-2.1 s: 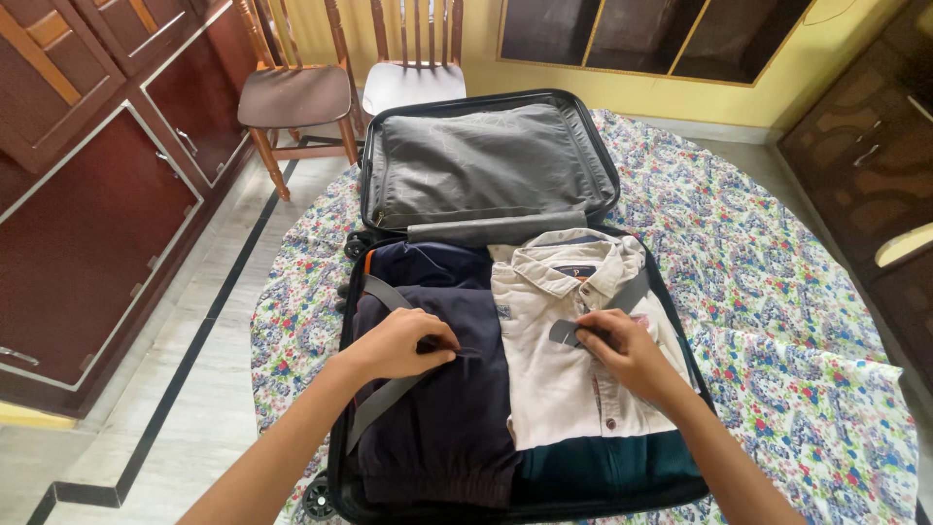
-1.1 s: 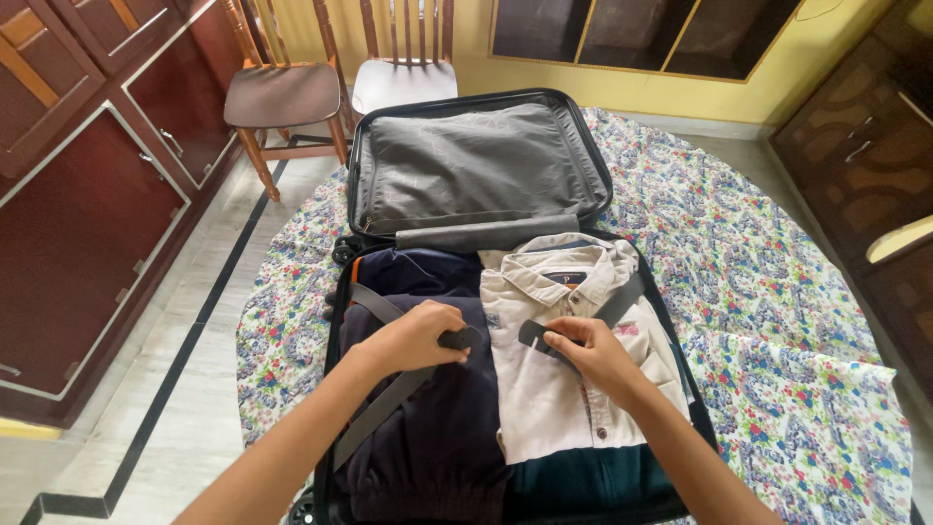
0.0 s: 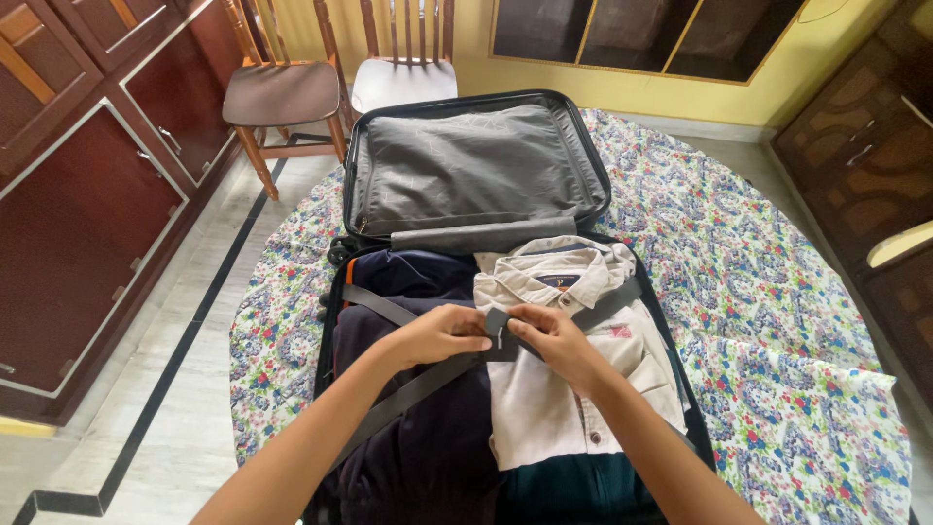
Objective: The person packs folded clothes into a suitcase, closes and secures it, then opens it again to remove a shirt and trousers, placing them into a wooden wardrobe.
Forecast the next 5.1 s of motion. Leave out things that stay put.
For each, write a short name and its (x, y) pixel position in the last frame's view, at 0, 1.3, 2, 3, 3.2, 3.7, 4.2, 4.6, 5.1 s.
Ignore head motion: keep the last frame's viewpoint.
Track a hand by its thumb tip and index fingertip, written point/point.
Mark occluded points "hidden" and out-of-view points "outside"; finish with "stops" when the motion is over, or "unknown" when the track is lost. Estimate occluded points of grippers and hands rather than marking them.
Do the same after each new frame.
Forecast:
black hard-shell suitcase: (490, 303) (490, 303) (490, 303) (497, 249) (499, 248) (491, 225) (487, 191) (491, 185) (497, 194)
left hand: (485, 347)/(494, 339) (492, 351)/(494, 334) (397, 248)/(391, 238) (364, 181)/(355, 184) (360, 174)/(351, 180) (348, 155)/(342, 158) (319, 146)/(319, 141) (301, 177)/(291, 155) (298, 202)/(284, 171)
right hand: (512, 328)/(502, 322) (543, 348)/(513, 321) (624, 267)/(601, 248) (611, 176)/(627, 185) (604, 170)/(625, 177) (605, 169)/(618, 180) (638, 164)/(639, 171) (641, 176)/(643, 174) (640, 189)/(654, 177)

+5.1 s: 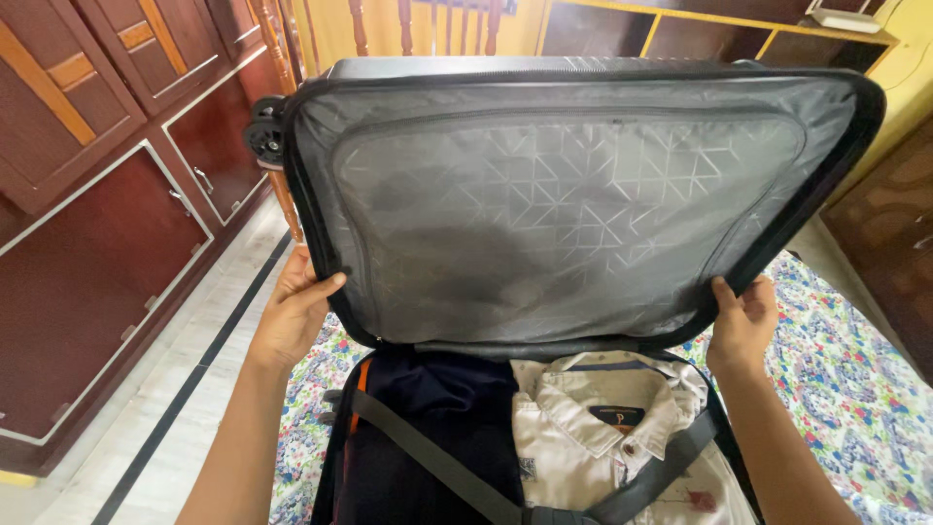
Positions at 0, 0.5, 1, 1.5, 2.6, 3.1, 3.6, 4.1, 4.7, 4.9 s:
black hard-shell suitcase: (561, 284) (561, 312) (584, 435) (582, 449) (584, 464) (596, 476) (550, 411) (558, 389) stops
left hand: (341, 281)/(329, 247) (294, 295)/(315, 265) (282, 384)/(316, 361) (313, 508)/(332, 505) outside (346, 486)/(370, 447) (403, 356)/(413, 348) (459, 314)/(485, 315) (465, 325)/(481, 321) (452, 324)/(466, 321)
right hand: (716, 281)/(733, 269) (716, 292)/(728, 277) (836, 347)/(796, 338) (873, 430)/(818, 423) (839, 513)/(797, 499) (719, 460)/(748, 414) (576, 417)/(604, 374) (612, 419)/(630, 377) (616, 432)/(635, 383) (616, 434)/(635, 383)

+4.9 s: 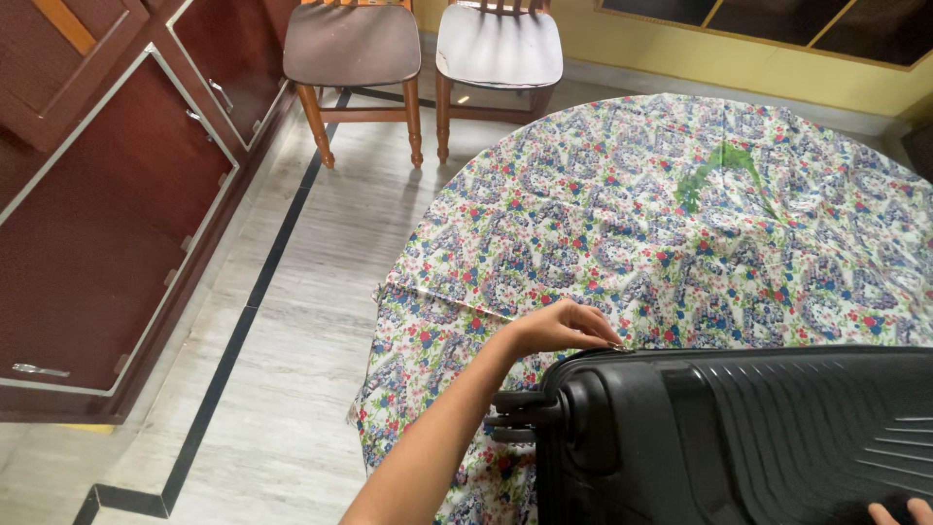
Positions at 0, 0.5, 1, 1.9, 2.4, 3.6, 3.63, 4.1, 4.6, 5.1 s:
black hard-shell suitcase: (744, 442) (734, 482) (736, 521) outside outside outside outside outside outside outside
left hand: (605, 349)/(621, 345) (600, 340)/(616, 333) (585, 333)/(592, 329) (533, 373)/(529, 351) (516, 347)/(522, 330) outside outside outside outside outside
right hand: (803, 486)/(834, 429) (713, 458)/(752, 378) (698, 457)/(730, 375) outside outside outside outside outside outside outside

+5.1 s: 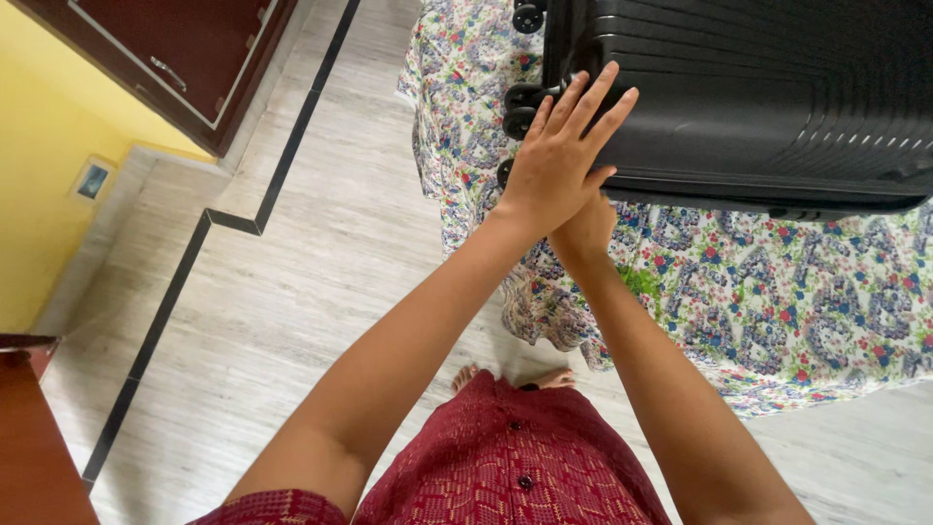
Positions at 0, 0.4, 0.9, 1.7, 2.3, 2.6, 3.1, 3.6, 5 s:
black hard-shell suitcase: (751, 88) (776, 72) (785, 60) (779, 54) (797, 64) (809, 57) (858, 46) (763, 63) (893, 81)
left hand: (608, 170)/(633, 97) (598, 141)/(635, 83) (549, 168)/(527, 153) (560, 122)/(538, 121) (568, 119)/(541, 118) (575, 127)/(538, 127) (882, 155)/(882, 86) outside outside
right hand: (551, 191)/(566, 182) (578, 194)/(583, 207) (573, 204)/(573, 203) (564, 191)/(570, 195) (630, 219)/(633, 224) (763, 231)/(762, 230) (916, 240)/(914, 238) outside outside

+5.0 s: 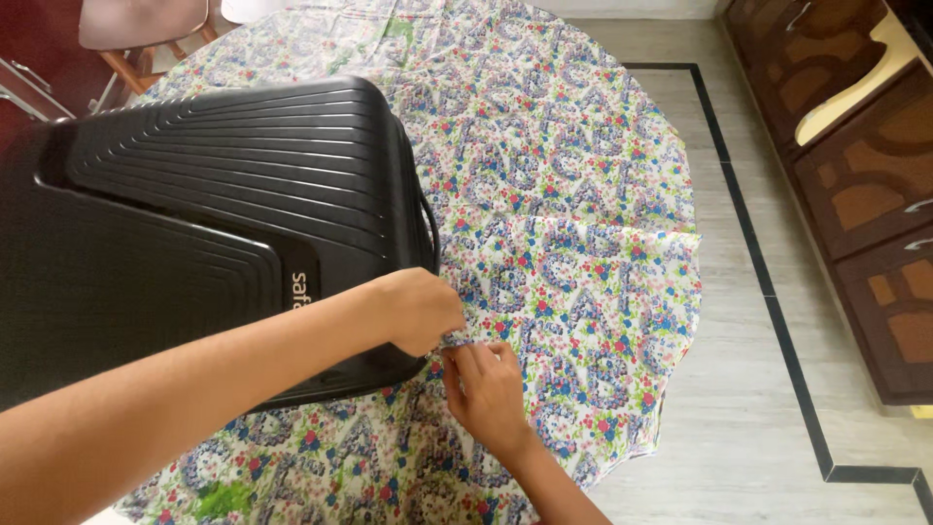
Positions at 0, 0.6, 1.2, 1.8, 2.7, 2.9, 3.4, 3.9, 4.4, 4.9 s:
black hard-shell suitcase: (204, 241) (200, 247) (214, 225) (225, 193) (197, 236) (183, 244) (192, 243) (190, 237) (201, 235) (246, 237)
left hand: (432, 335)/(438, 335) (401, 350)/(388, 344) (380, 125)/(355, 90) (382, 120)/(360, 88) (368, 87)/(345, 84) (357, 99)/(324, 74) (253, 173)/(234, 126) (94, 201)/(28, 178) (12, 204)/(84, 236) (36, 214)/(100, 235)
right hand: (447, 361)/(447, 357) (426, 246)/(424, 239) (420, 164)/(420, 162) (392, 128)/(394, 127) (403, 125)/(396, 123) (370, 140)/(393, 132) (324, 170)/(384, 141) (312, 172)/(370, 168) (352, 175)/(352, 194) (419, 202)/(419, 221)

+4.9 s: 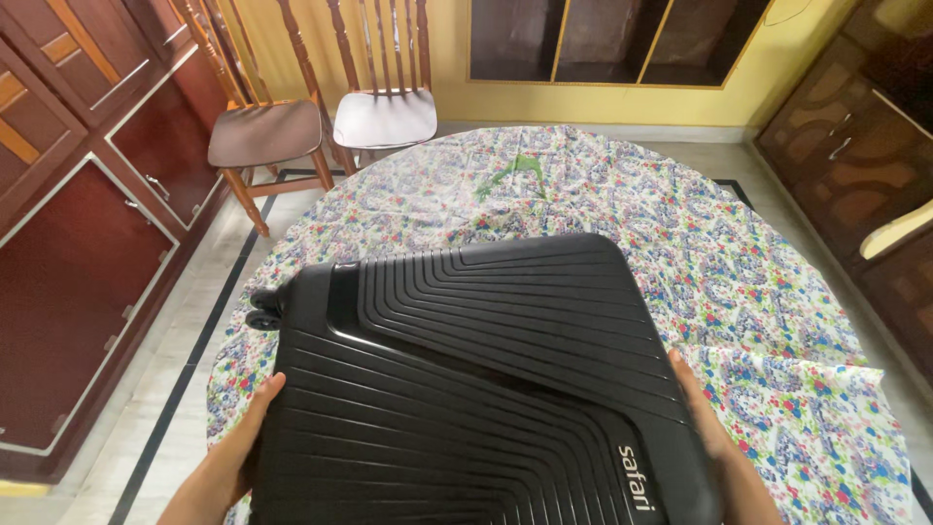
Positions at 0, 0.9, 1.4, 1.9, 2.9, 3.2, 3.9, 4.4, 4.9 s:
black hard-shell suitcase: (478, 394) (511, 342) (524, 321) (527, 317) (523, 317) (514, 314) (520, 296) (521, 296) (528, 303)
left hand: (269, 378)/(301, 390) (347, 263)/(371, 284) (374, 249)/(387, 272) (409, 295)/(359, 267) (390, 382)/(355, 325) (404, 414)/(362, 349) (388, 342)/(330, 301) (387, 348)/(353, 293) (390, 356)/(352, 304)
right hand: (677, 355)/(640, 366) (718, 306)/(669, 304) (720, 305)/(679, 308) (689, 322)/(727, 304) (661, 393)/(677, 344) (665, 406)/(677, 351) (635, 375)/(719, 324) (641, 373)/(728, 332) (650, 383)/(734, 341)

